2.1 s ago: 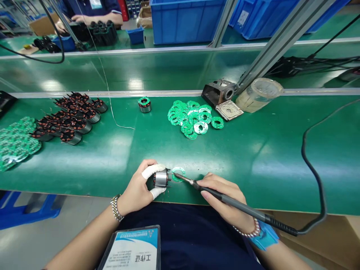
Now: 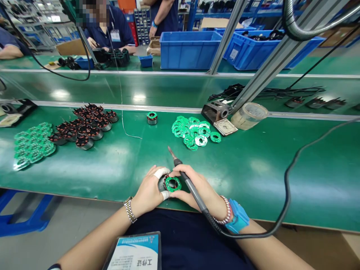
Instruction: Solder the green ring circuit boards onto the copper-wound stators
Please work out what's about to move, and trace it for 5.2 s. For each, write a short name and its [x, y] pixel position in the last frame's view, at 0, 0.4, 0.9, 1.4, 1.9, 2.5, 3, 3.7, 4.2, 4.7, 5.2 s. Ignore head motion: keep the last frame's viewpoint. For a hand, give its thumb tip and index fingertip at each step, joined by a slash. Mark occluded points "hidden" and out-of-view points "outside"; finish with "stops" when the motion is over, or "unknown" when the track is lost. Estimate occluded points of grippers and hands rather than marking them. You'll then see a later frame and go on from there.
soldering iron: [190, 185] [191, 184] [189, 188] [188, 190] [188, 192] [194, 194] [208, 206] [199, 204] [185, 190] [189, 189] [212, 202]
copper-wound stator: [165, 184] [166, 184] [167, 185] [167, 184] [167, 185] [169, 183] [170, 183] [170, 183] [171, 183] [174, 183] [174, 184]
left hand: [173, 190]/[172, 172] [173, 190]/[173, 174] [174, 191]/[173, 174] [172, 190]/[172, 173] [170, 190]/[172, 173] [170, 195]/[173, 169] [176, 189]/[173, 171] [177, 187]/[173, 173] [164, 178]/[161, 176] [170, 177]/[169, 176] [169, 177]/[166, 179]
right hand: [170, 193]/[174, 170] [170, 193]/[174, 172] [172, 192]/[172, 176] [172, 188]/[175, 176] [171, 188]/[174, 176] [175, 190]/[179, 177] [193, 194]/[192, 194] [188, 193]/[184, 186] [171, 188]/[172, 175] [175, 184]/[172, 175] [192, 189]/[188, 186]

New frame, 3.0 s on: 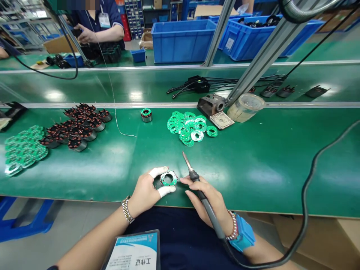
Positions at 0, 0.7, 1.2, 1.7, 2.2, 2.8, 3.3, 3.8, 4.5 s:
soldering iron: [204, 202] [195, 200] [181, 187] [184, 186] [207, 199] [213, 200] [214, 201] [193, 190] [192, 188]
left hand: [173, 186]/[169, 168] [174, 184]/[169, 170] [159, 176]/[157, 174] [165, 175]/[165, 173] [165, 175]/[162, 177] [165, 174]/[162, 176] [165, 174]/[162, 176] [165, 174]/[162, 175] [158, 179]/[158, 178]
right hand: [189, 190]/[188, 190] [184, 189]/[179, 183] [167, 185]/[167, 173] [171, 181]/[167, 173] [188, 186]/[182, 184] [192, 190]/[184, 186] [195, 191]/[185, 186] [175, 186]/[173, 174] [174, 185]/[173, 172]

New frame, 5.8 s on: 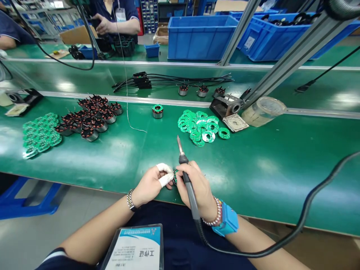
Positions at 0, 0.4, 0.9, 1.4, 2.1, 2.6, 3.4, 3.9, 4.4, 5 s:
soldering iron: [190, 190] [219, 194] [228, 203] [232, 203] [198, 187] [199, 191] [189, 194] [219, 214] [225, 221] [231, 217]
copper-wound stator: [177, 178] [181, 179] [180, 179] [180, 180] [180, 180] [180, 185] [176, 184] [180, 184] stops
left hand: [178, 175]/[173, 177] [177, 174]/[172, 175] [176, 175]/[172, 175] [175, 175]/[171, 174] [171, 190]/[175, 188] [179, 179]/[172, 182] [177, 176]/[173, 179] stops
right hand: [180, 175]/[174, 170] [196, 179]/[192, 176] [205, 191]/[196, 188] [208, 190]/[199, 185] [184, 183]/[178, 177] [181, 180]/[179, 173] [180, 178]/[172, 175] [200, 198]/[195, 190] [204, 202]/[194, 196] [210, 198]/[203, 191]

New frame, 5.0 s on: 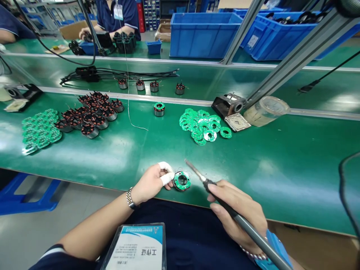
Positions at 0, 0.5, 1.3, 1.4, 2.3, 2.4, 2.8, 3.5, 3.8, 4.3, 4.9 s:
soldering iron: [235, 215] [198, 191] [197, 188] [196, 185] [202, 183] [202, 183] [202, 184] [201, 184] [203, 183] [207, 184] [202, 186]
copper-wound stator: [181, 181] [183, 182] [183, 178] [184, 176] [187, 181] [187, 181] [186, 179] [187, 177] [186, 176] [193, 178] [192, 173]
green ring circuit board: [182, 180] [185, 181] [185, 177] [185, 174] [189, 179] [190, 179] [189, 177] [189, 175] [189, 174] [196, 176] [195, 171]
left hand: [178, 174]/[173, 176] [176, 173]/[175, 171] [172, 176]/[174, 177] [172, 181]/[177, 172] [171, 170]/[173, 169] [170, 170]/[174, 169] [171, 170]/[172, 170] [170, 173]/[176, 172] [172, 184]/[177, 168] [173, 178]/[179, 174] [177, 183]/[180, 169]
right hand: [213, 196]/[206, 189] [180, 185]/[181, 174] [181, 180]/[182, 172] [181, 179]/[182, 169] [185, 180]/[186, 170] [185, 181]/[186, 170] [185, 181]/[186, 170] [184, 180]/[185, 170] [186, 179]/[186, 167] [189, 180]/[190, 168] [186, 178]/[188, 167]

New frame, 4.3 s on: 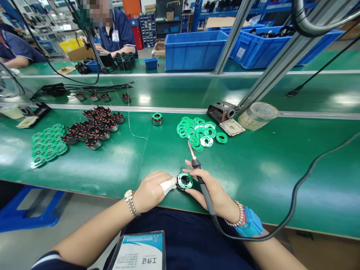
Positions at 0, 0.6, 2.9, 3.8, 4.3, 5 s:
soldering iron: [204, 189] [200, 192] [256, 155] [203, 150] [208, 160] [203, 195]
copper-wound stator: [184, 182] [186, 177] [131, 96] stops
green ring circuit board: [185, 180] [187, 175] [131, 93] stops
copper-wound stator: hidden hidden hidden [163, 177] [162, 176] [169, 185]
green ring circuit board: hidden hidden hidden [195, 145] [199, 154] [187, 177]
left hand: [171, 184]/[177, 181] [176, 189]/[178, 175] [123, 125]/[119, 118] [162, 188]/[160, 162] [168, 186]/[163, 165] [175, 195]/[176, 173]
right hand: [187, 186]/[187, 174] [184, 185]/[185, 173] [233, 143]/[235, 138] [195, 149]/[192, 141] [198, 159]/[195, 151] [188, 184]/[184, 184]

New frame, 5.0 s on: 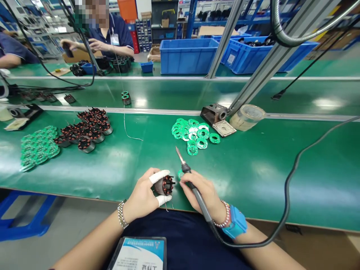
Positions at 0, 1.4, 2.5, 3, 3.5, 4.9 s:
soldering iron: [197, 193] [221, 191] [226, 189] [214, 192] [213, 181] [192, 176]
copper-wound stator: [164, 185] [169, 178] [169, 178] [169, 178] [172, 177] [168, 180]
green ring circuit board: [182, 176] [184, 174] [184, 174] [191, 180] [189, 172] [175, 177]
left hand: [170, 195]/[171, 172] [172, 186]/[172, 169] [172, 186]/[171, 169] [174, 188]/[171, 169] [175, 186]/[173, 166] [177, 186]/[175, 168]
right hand: [183, 183]/[179, 183] [204, 187]/[198, 184] [208, 184]/[202, 179] [199, 184]/[193, 178] [190, 183]/[195, 168] [172, 185]/[176, 167]

